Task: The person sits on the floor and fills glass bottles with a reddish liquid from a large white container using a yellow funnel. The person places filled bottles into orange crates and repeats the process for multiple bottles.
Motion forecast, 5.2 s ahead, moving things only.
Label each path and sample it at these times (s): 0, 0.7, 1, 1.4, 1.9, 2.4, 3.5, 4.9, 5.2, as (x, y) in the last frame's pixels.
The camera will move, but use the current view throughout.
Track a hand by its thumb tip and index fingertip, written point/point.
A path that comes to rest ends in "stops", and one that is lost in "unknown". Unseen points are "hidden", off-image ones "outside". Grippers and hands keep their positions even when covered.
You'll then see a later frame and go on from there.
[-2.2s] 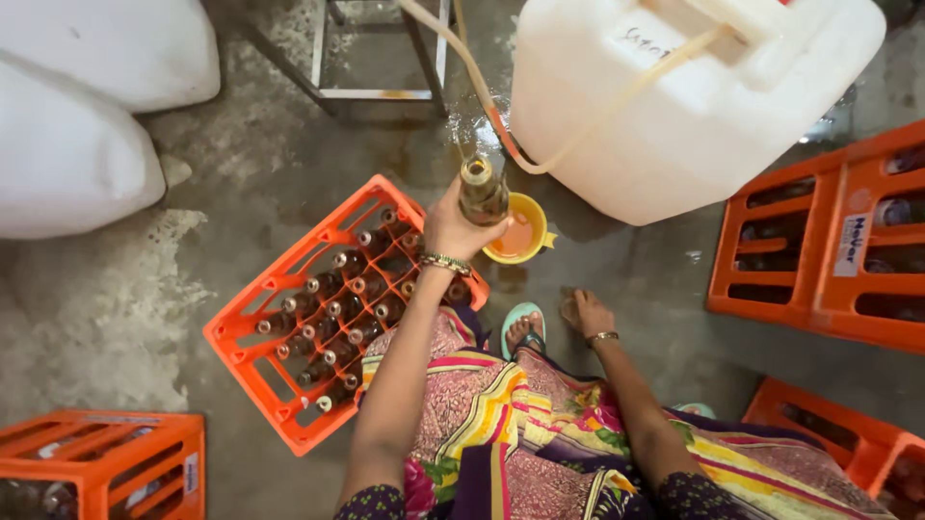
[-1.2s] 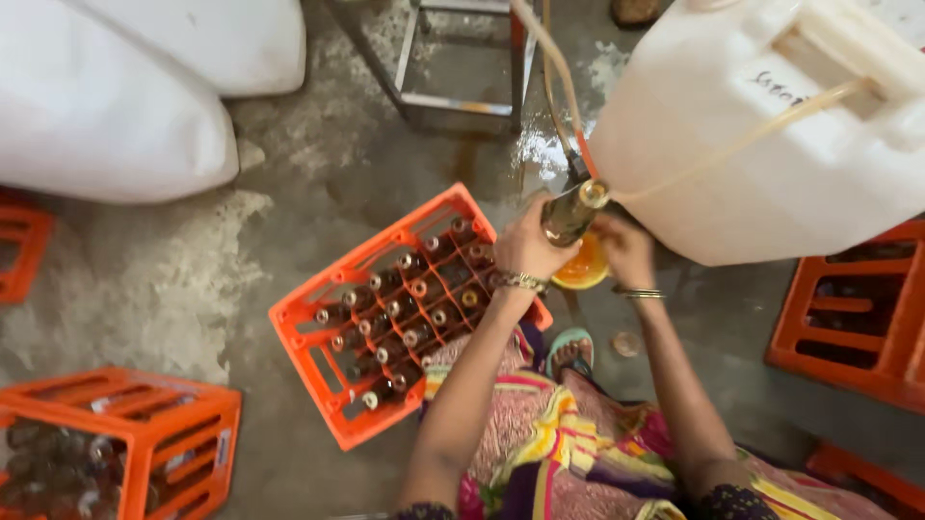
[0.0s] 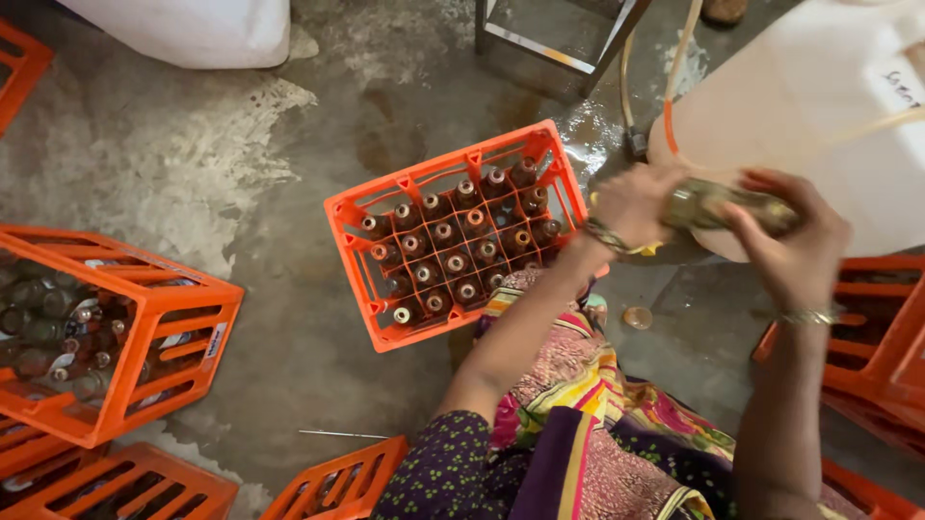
glass soda bottle: (727, 208) (521, 203) (514, 214) (520, 209) (520, 209) (520, 209) (520, 209) hidden hidden
glass soda bottle: (523, 170) (523, 170) (523, 170) (523, 170) (523, 170) (523, 170) (526, 161) (714, 265) (675, 274)
left hand: (676, 226)/(686, 173) (520, 345)/(509, 295) (492, 438)/(480, 401) (487, 434)/(481, 400) (488, 431)/(479, 395) (490, 426)/(478, 391) (489, 432)/(482, 391) (667, 275)/(658, 245) (656, 271)/(648, 239)
right hand: (729, 205)/(745, 182) (526, 202)/(531, 190) (517, 217)/(519, 206) (548, 197)/(546, 184) (552, 195)/(553, 197) (558, 184)/(566, 179) (529, 161)/(540, 166) (699, 290)/(707, 276) (647, 292)/(650, 290)

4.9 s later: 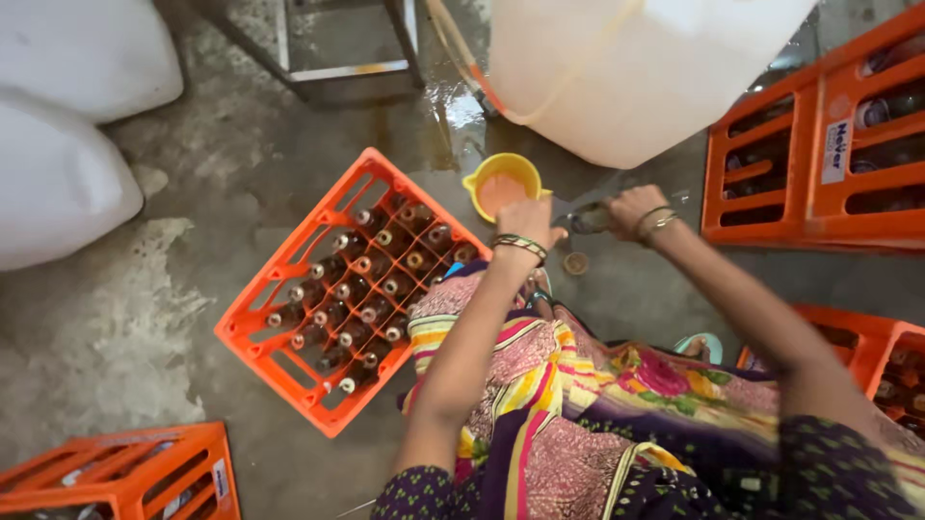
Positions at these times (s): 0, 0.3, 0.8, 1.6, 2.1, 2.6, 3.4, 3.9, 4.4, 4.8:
small clear plastic cup: (575, 263) (575, 263) (584, 274) (668, 256) outside outside outside outside outside outside
left hand: (563, 237)/(542, 212) (553, 238)/(531, 211) (551, 243)/(532, 213) (604, 183)/(616, 166) (707, 235)/(799, 221) outside (892, 455)/outside outside outside outside
right hand: (607, 226)/(609, 208) (575, 242)/(576, 238) (565, 280)/(583, 249) (605, 259)/(627, 225) (704, 398)/(712, 359) outside (785, 489)/(769, 473) (766, 425)/(749, 401) (786, 515)/outside outside

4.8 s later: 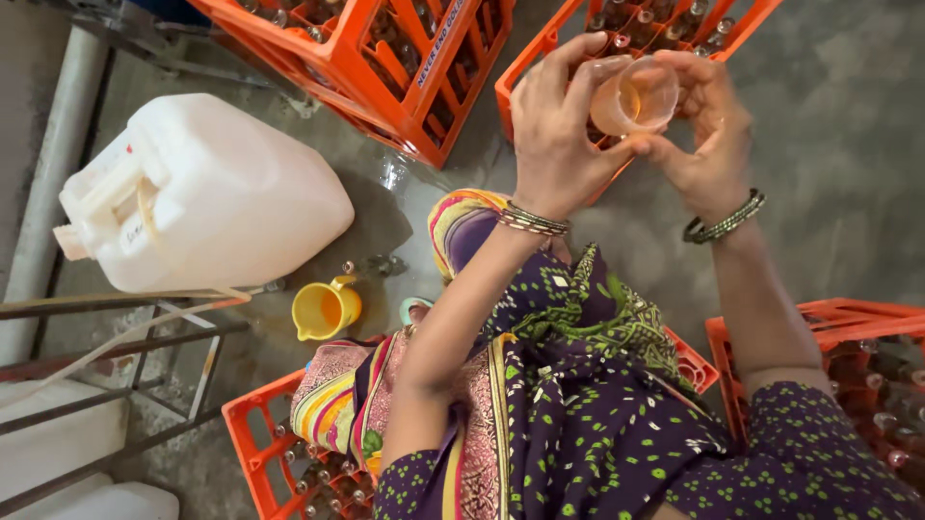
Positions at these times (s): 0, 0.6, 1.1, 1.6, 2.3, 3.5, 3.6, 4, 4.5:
small clear plastic cup: (636, 97) (706, 83) (644, 113) (754, 117) (737, 141) (752, 123) (752, 126) (757, 115) (760, 89)
left hand: (648, 132)/(621, 58) (571, 299)/(530, 236) (486, 307)/(485, 306) (526, 107)/(529, 91) (495, 109)/(489, 108) (489, 136)/(485, 131) (491, 131)/(488, 126) (581, 179)/(576, 173) (588, 185)/(588, 178)
right hand: (638, 154)/(663, 67) (701, 110)/(737, 53) (652, 128)/(668, 88) (742, 136)/(778, 106) (780, 163)/(755, 119) (751, 137)/(777, 112) (753, 136)/(772, 115) (748, 129)/(778, 103) (755, 102)/(787, 78)

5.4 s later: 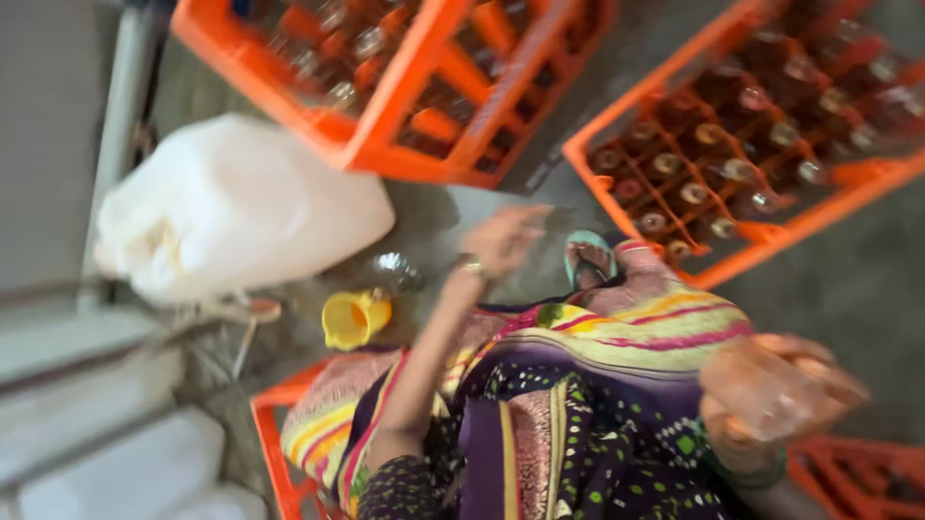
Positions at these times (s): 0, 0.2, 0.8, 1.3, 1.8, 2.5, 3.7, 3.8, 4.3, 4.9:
small clear plastic cup: (763, 390) (756, 396) (672, 349) (610, 314) (807, 414) (805, 374) (724, 204) (726, 191) (728, 236) (744, 242)
glass soda bottle: (652, 229) (652, 229) (652, 229) (652, 229) (652, 229) hidden (628, 159) (637, 159) (633, 221) hidden
left hand: (531, 241)/(537, 216) (371, 291)/(359, 288) (353, 325)/(348, 328) (334, 325)/(317, 315) (603, 222)/(627, 199) (626, 269)/(630, 258) (586, 163)/(593, 114) (591, 159)/(596, 107) (597, 221)/(605, 188) (600, 271)/(601, 262)
right hand: (748, 425)/(812, 366) (726, 426)/(785, 380) (522, 356)/(568, 317) (569, 353)/(631, 310) (802, 461)/(858, 388) (810, 414)/(849, 343) (695, 214)/(762, 203) (693, 199)/(758, 187) (697, 243)/(763, 229) (713, 247)/(775, 242)

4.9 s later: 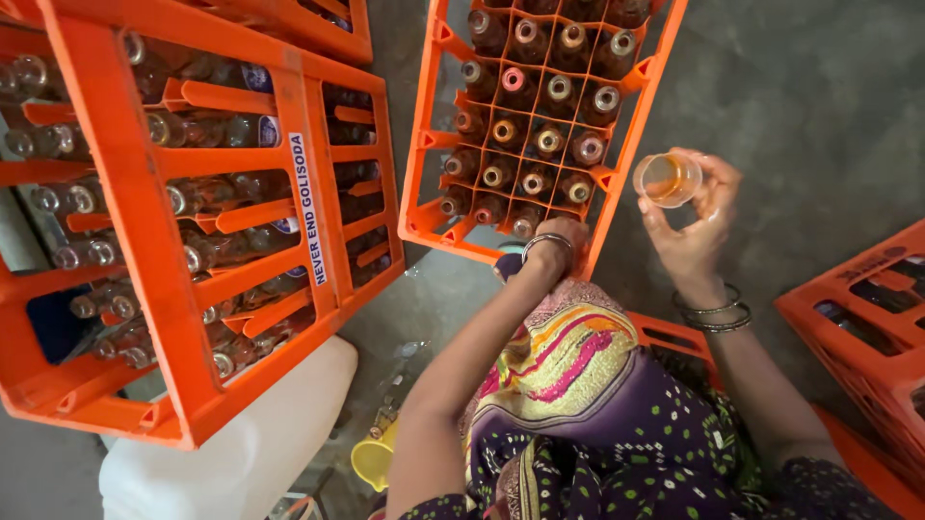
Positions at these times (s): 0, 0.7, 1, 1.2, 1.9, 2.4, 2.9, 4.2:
small clear plastic cup: (668, 179) (674, 178) (669, 178) (671, 178) (607, 95) (498, 26) (436, 84) (348, 472)
glass soda bottle: (577, 188) hidden hidden hidden (490, 146) (433, 98) (330, 209) (354, 508)
left hand: (580, 255)/(576, 245) (609, 210)/(586, 180) (610, 206)/(597, 191) (605, 204)/(593, 193) (491, 153)/(462, 121) (450, 109)/(404, 65) (449, 187)/(348, 126) (379, 498)/(352, 509)
right hand: (643, 200)/(698, 163) (650, 197)/(706, 162) (645, 196)/(699, 161) (646, 197)/(699, 158) (582, 115)/(624, 73) (523, 25)/(503, 8) (433, 108)/(439, 55) (362, 484)/(331, 468)

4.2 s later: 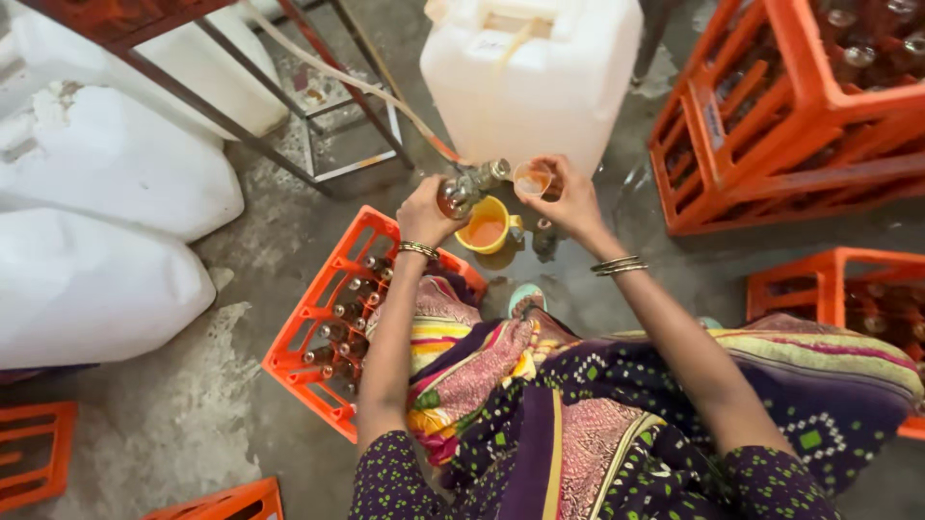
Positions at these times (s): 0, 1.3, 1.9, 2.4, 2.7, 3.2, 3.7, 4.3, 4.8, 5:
small clear plastic cup: (536, 181) (487, 193) (485, 195) stops
glass soda bottle: (470, 186) (425, 205) (422, 204) (423, 204) (424, 206) (424, 205) (436, 202) (424, 205) stops
left hand: (471, 211)/(449, 179) (415, 213)/(405, 188) (397, 206)/(402, 187) (397, 208)/(402, 187) (395, 208)/(402, 187) (402, 210)/(405, 187) (433, 225)/(416, 195) (411, 210)/(405, 188) (398, 207)/(404, 186) (398, 207)/(405, 186)
right hand: (523, 198)/(535, 159) (480, 208)/(482, 178) (476, 210)/(478, 182) stops

